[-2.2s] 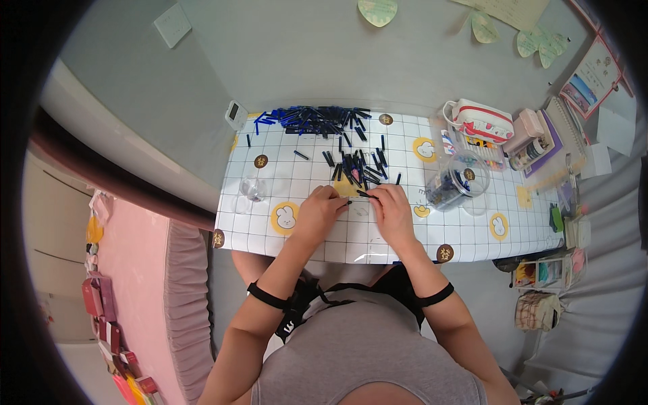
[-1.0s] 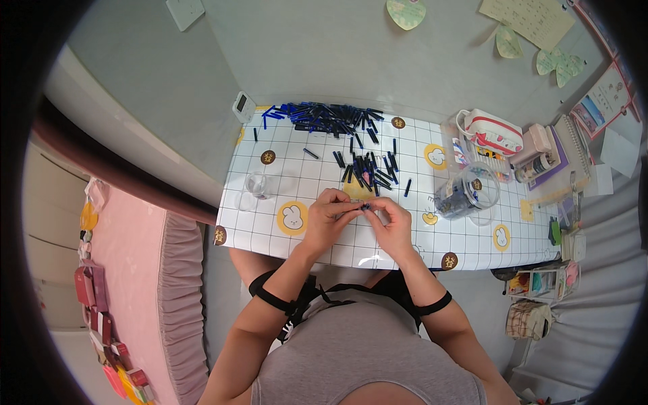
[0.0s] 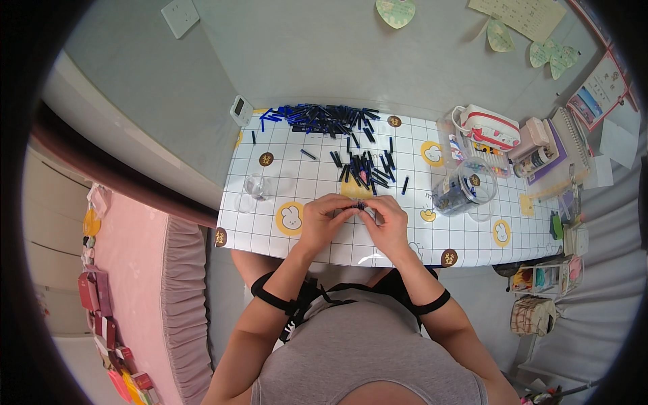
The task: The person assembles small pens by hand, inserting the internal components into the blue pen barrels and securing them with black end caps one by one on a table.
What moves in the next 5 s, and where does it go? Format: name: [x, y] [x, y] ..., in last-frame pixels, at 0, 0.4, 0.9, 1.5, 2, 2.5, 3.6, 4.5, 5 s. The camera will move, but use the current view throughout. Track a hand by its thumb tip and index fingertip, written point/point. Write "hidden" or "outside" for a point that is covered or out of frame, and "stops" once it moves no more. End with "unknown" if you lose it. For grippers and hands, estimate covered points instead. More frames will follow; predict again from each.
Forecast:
dark blue pen barrel: [355, 206] [355, 205] [356, 208] [379, 215] [487, 184] hidden hidden hidden hidden
dark blue pen barrel: [364, 207] [364, 206] [369, 211] [390, 217] [493, 187] hidden hidden hidden hidden
left hand: [354, 211]/[355, 202] [356, 210]/[355, 199] [357, 212]/[357, 203] [379, 218]/[383, 208] [483, 190]/[488, 178] [478, 186]/[480, 176] [361, 191]/[368, 172] [371, 188]/[366, 165] [365, 182]/[364, 172]
right hand: [360, 213]/[364, 204] [362, 212]/[363, 200] [362, 213]/[365, 204] [390, 217]/[392, 210] [488, 189]/[494, 175] [487, 187]/[488, 178] [370, 199]/[378, 173] [382, 203]/[382, 184] [386, 197]/[389, 189]

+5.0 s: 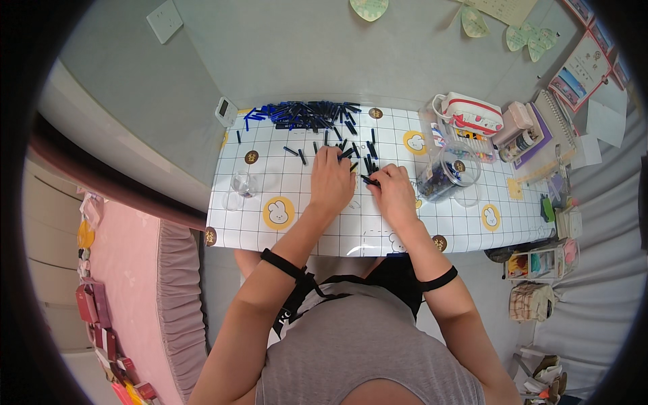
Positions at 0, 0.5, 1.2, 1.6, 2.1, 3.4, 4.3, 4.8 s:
dark blue pen barrel: [371, 181] [373, 183] [373, 186] [373, 186] [373, 186] [366, 194] [341, 192] [344, 192]
dark blue pen barrel: hidden hidden [387, 171] [382, 172] [381, 178] [381, 176] [356, 198] [356, 198]
left hand: [349, 174]/[348, 165] [351, 180]/[351, 178] [362, 194]/[353, 186] [363, 183]/[354, 175] [361, 189]/[352, 186] [362, 198]/[358, 193] [345, 202]/[343, 194] [344, 201]/[345, 190]
right hand: [372, 188]/[373, 180] [379, 188]/[380, 183] [383, 172]/[389, 166] [382, 177]/[387, 172] [385, 185]/[386, 178] [383, 183]/[385, 177] [353, 204]/[356, 195] [351, 204]/[352, 190]

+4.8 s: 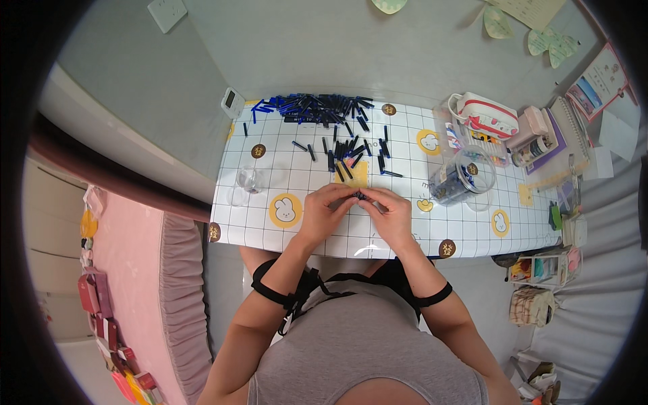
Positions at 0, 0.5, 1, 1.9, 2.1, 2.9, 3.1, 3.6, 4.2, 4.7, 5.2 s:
dark blue pen barrel: [355, 195] [355, 199] [358, 204] [500, 181] [494, 178] hidden hidden hidden hidden hidden hidden
dark blue pen barrel: [366, 197] [364, 199] [367, 200] [486, 173] [481, 173] hidden hidden hidden hidden hidden hidden
left hand: [353, 200]/[355, 189] [355, 203]/[357, 192] [357, 203]/[359, 194] [475, 174]/[481, 163] [470, 175]/[475, 165] [362, 158]/[366, 140] [325, 175]/[331, 155] [327, 188]/[336, 170] [331, 192]/[341, 177] [335, 196]/[343, 185] [346, 192]/[340, 183]
right hand: [361, 203]/[362, 189] [362, 204]/[362, 190] [364, 203]/[365, 192] [485, 177]/[490, 168] [481, 176]/[486, 169] [406, 188]/[409, 170] [355, 202]/[361, 174] [348, 201]/[351, 173] [353, 200]/[352, 179] [355, 200]/[354, 182] [361, 196]/[359, 178]

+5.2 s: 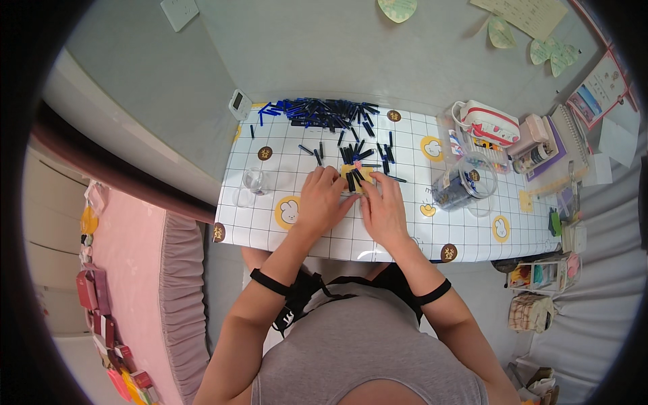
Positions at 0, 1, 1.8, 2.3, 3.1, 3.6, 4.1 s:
dark blue pen barrel: [350, 182] [350, 182] [353, 208] [361, 204] [333, 178] [343, 181] [346, 187]
dark blue pen barrel: hidden hidden hidden [380, 192] [403, 172] [397, 179] [393, 191]
left hand: [349, 196]/[344, 187] [339, 192]/[337, 192] [342, 212]/[341, 207] [357, 207]/[354, 202] [334, 183]/[325, 184] [346, 185]/[334, 182] [347, 193]/[337, 190]
right hand: [364, 199]/[363, 183] [366, 199]/[364, 186] [361, 210]/[359, 204] [380, 197]/[380, 190] [405, 178]/[407, 175] [400, 182]/[399, 177] [399, 189]/[392, 185]

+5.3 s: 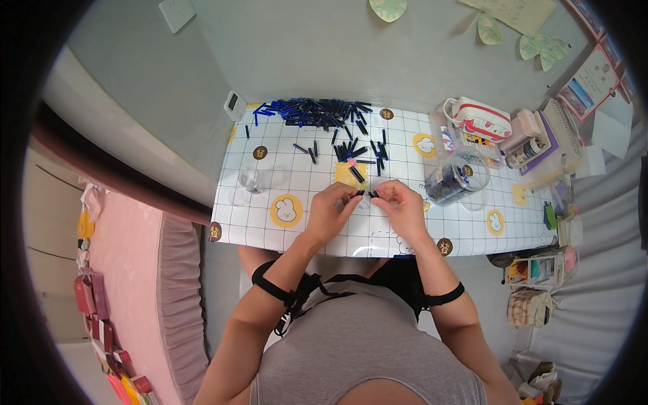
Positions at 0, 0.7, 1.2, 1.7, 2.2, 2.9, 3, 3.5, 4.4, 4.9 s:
dark blue pen barrel: [359, 193] [357, 201] [359, 200] [358, 199] [390, 194] [469, 172] hidden hidden hidden hidden
dark blue pen barrel: [373, 194] [367, 203] [369, 203] [368, 202] [399, 196] [475, 174] hidden hidden hidden hidden
dark blue pen barrel: [356, 175] [356, 175] [356, 175] [356, 175] [356, 175] [356, 175] [356, 175] [356, 175] [351, 178] [371, 198]
left hand: [358, 200]/[353, 196] [355, 205]/[356, 196] [355, 205]/[358, 195] [357, 204]/[358, 194] [388, 199]/[393, 189] [466, 178]/[470, 166] [466, 178]/[471, 164] [352, 165]/[353, 147] [329, 180]/[344, 161] [329, 181]/[332, 171]
right hand: [373, 203]/[376, 193] [363, 208]/[364, 198] [362, 207]/[365, 194] [364, 205]/[366, 196] [396, 200]/[401, 191] [474, 181]/[478, 168] [472, 180]/[477, 167] [395, 194]/[401, 175] [361, 192]/[357, 188] [380, 202]/[370, 197]

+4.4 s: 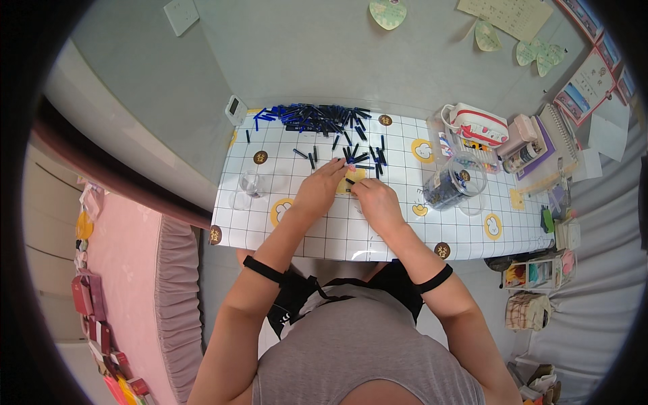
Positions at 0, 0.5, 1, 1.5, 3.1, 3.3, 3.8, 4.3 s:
dark blue pen barrel: [351, 183] [370, 203] [354, 207] [356, 185] [390, 189] [387, 190] [373, 193] [376, 197]
dark blue pen barrel: hidden [339, 182] [343, 179] [342, 182] [356, 191] [355, 190] [354, 189] [347, 196]
left hand: [330, 184]/[344, 166] [329, 186]/[332, 176] [343, 184]/[337, 179] [341, 189]/[334, 183] [348, 190]/[341, 180] [357, 186]/[346, 176] [349, 192]/[346, 182] [342, 200]/[345, 193]
right hand: [360, 197]/[356, 193] [379, 207]/[369, 202] [364, 210]/[354, 206] [363, 193]/[357, 186] [384, 189]/[391, 185] [380, 188]/[391, 189] [374, 196]/[380, 193] [381, 205]/[377, 197]

